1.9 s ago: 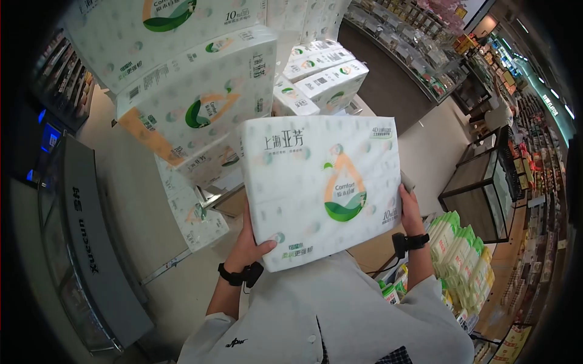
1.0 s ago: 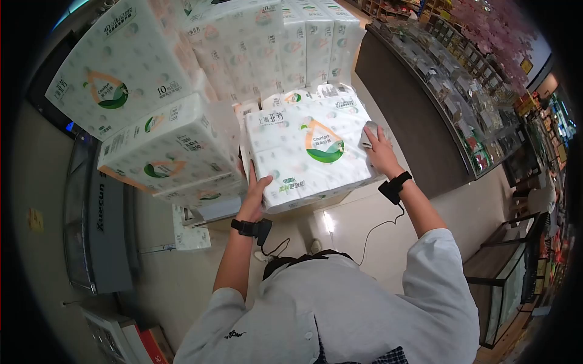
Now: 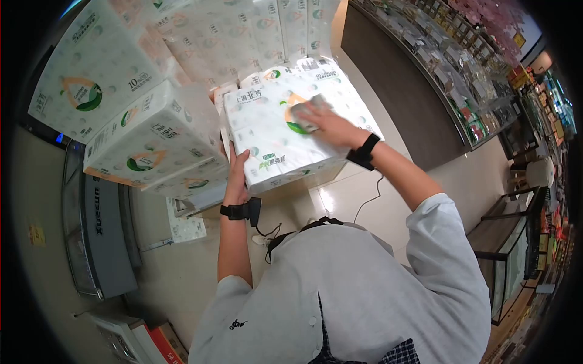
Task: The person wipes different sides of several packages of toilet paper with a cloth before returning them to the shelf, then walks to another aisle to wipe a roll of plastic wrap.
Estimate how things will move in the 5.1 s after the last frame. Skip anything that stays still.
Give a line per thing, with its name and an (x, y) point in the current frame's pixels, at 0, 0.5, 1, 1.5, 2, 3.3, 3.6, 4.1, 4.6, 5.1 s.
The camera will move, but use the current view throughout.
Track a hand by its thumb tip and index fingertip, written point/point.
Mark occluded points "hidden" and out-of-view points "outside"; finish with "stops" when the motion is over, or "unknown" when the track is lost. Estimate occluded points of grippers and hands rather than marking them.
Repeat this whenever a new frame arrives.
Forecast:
white toilet paper package: (296, 129) (297, 124) (301, 126) (303, 128) (302, 127) (313, 218) (241, 246) (194, 200) (186, 189) (184, 186)
gray cleaning cloth: (308, 113) (370, 135) (327, 153) (374, 164) (258, 194) hidden hidden hidden (223, 191) (227, 192)
left hand: (246, 151)/(237, 140) (247, 152)/(241, 141) (242, 149)/(245, 144) (246, 152)/(243, 144) (252, 150)/(241, 136) (245, 257)/(229, 211) (198, 284)/(191, 265) (169, 226)/(165, 218) (160, 216)/(155, 203) (142, 202)/(146, 197)
right hand: (312, 134)/(298, 114) (377, 154)/(365, 132) (338, 165)/(320, 153) (380, 160)/(381, 154) (259, 205)/(265, 197) (358, 186)/(343, 186) (297, 223)/(289, 224) (227, 183)/(225, 180) (224, 179)/(223, 175) (224, 181)/(229, 174)

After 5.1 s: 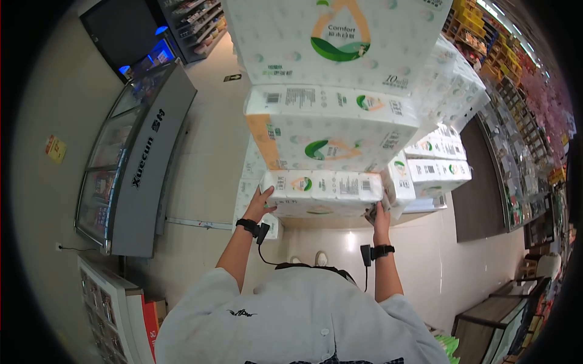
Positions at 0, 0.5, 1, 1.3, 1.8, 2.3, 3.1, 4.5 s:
gray cleaning cloth: (373, 213) (348, 191) (347, 191) (352, 191) (308, 188) (312, 197) (225, 124) (242, 31)
left hand: (271, 187)/(268, 181) (278, 186)/(259, 179) (270, 209)/(269, 192) (224, 220)/(224, 207) (147, 232)/(149, 226) (154, 176)/(158, 173) (172, 74)/(175, 73) (195, 20)/(197, 20)
right hand: (378, 203)/(377, 197) (348, 210)/(339, 186) (347, 211)/(338, 186) (347, 208)/(344, 184) (308, 202)/(309, 180) (304, 213)/(315, 201) (221, 124)/(228, 126) (239, 32)/(240, 34)

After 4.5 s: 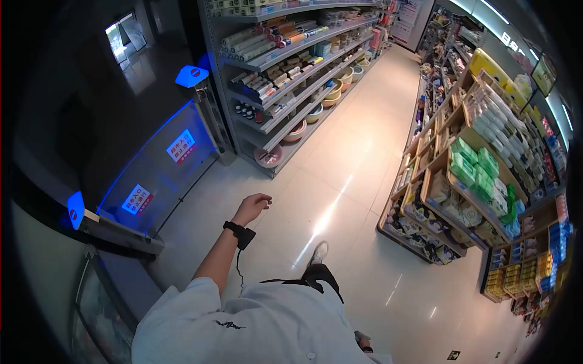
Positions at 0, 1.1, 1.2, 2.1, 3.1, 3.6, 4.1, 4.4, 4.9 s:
gray cleaning cloth: (361, 338) (325, 105) (324, 100) (324, 61) (343, 50) (335, 59) (337, 62) stops
short black roll with white and orange label: hidden (267, 93) (267, 89) (317, 71) (330, 56) (335, 57) (336, 59) stops
left hand: (264, 201)/(269, 198) (261, 95)/(254, 92) (264, 92)/(258, 89) (307, 60)/(308, 66) (324, 49)/(321, 53) (328, 48)/(324, 53) (327, 50)/(325, 56) stops
right hand: (356, 333)/(353, 332) (327, 102)/(325, 104) (326, 97)/(324, 99) (330, 69)/(319, 58) (354, 53)/(338, 49) (337, 60)/(326, 58) (335, 60)/(323, 62) (341, 65)/(328, 69) (342, 68)/(331, 59)

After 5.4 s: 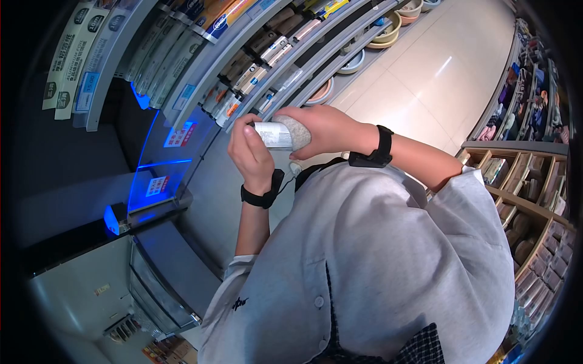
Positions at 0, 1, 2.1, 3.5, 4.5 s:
gray cleaning cloth: (293, 132) (277, 111) (284, 91) (253, 121) (259, 144)
short black roll with white and orange label: (282, 136) (281, 101) (284, 126) (255, 138) (220, 124)
left hand: (249, 125)/(258, 120) (300, 129)/(291, 131) (293, 145)/(286, 138) (267, 140)/(255, 130) (225, 128)/(215, 113)
right hand: (296, 158)/(280, 122) (277, 102)/(274, 85) (272, 100)/(271, 79) (254, 130)/(236, 114) (247, 121)/(248, 124)

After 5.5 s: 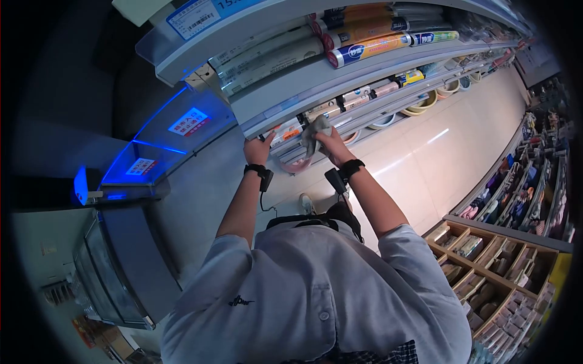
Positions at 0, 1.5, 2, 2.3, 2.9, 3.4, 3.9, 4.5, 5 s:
gray cleaning cloth: (315, 135) (302, 79) (311, 69) (320, 107) (386, 173) (429, 180) (453, 175) (413, 199) (362, 198)
long white plastic wrap roll: (273, 66) (268, 69) (261, 73) (245, 106) (300, 148) (394, 215) (414, 185) (343, 223) (350, 206)
blue and white price tag: (266, 115) hidden hidden hidden (340, 177) (374, 207) (345, 154) stops
left hand: (276, 134)/(262, 128) (236, 95)/(223, 80) (218, 111)/(203, 94) (192, 135)/(182, 110) (277, 174)/(280, 121) (415, 193)/(413, 186) (413, 218)/(399, 183) (301, 227)/(311, 209) (356, 212)/(354, 204)
right hand: (314, 135)/(317, 125) (301, 71)/(309, 67) (311, 56)/(308, 53) (324, 102)/(318, 81) (390, 174)/(382, 153) (434, 178)/(423, 163) (459, 177)/(454, 163) (414, 195)/(410, 190) (370, 199)/(364, 193)

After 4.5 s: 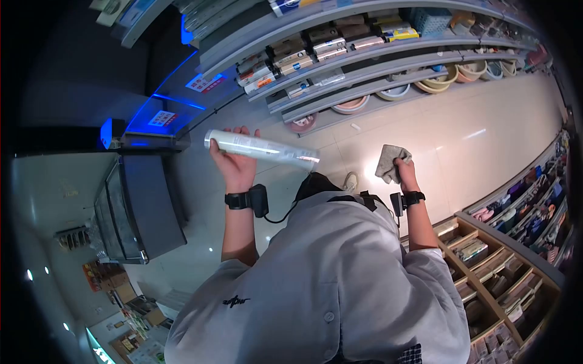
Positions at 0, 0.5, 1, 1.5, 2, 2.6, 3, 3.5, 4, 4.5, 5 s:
gray cleaning cloth: (392, 163) (325, 148) (292, 150) (299, 138) (285, 145) (221, 140) (216, 143) (187, 135) (219, 105) (198, 88) (197, 88)
long white plastic wrap roll: (262, 150) (310, 154) (285, 157) (293, 148) (278, 161) (214, 162) (224, 175) (191, 168) (206, 117) (190, 99) (192, 99)
blue and white price tag: (355, 126) (355, 126) (355, 126) (355, 122) (360, 147) (400, 192) (328, 83) (228, 82) (220, 77) (197, 51) (198, 58)
left hand: (211, 140)/(228, 129) (315, 161)/(317, 154) (288, 153)/(287, 152) (293, 142)/(293, 142) (279, 145)/(277, 147) (217, 140)/(218, 143) (211, 148)/(215, 146) (184, 153)/(187, 143) (215, 119)/(205, 90) (199, 100)/(185, 75) (201, 105)/(187, 73)
right hand: (392, 158)/(390, 153) (331, 148)/(328, 142) (353, 133)/(352, 132) (354, 125)/(354, 124) (359, 149)/(360, 150) (403, 188)/(401, 188) (330, 80)/(328, 75) (236, 73)/(236, 73) (232, 77)/(230, 71) (207, 50)/(209, 47) (204, 55)/(207, 52)

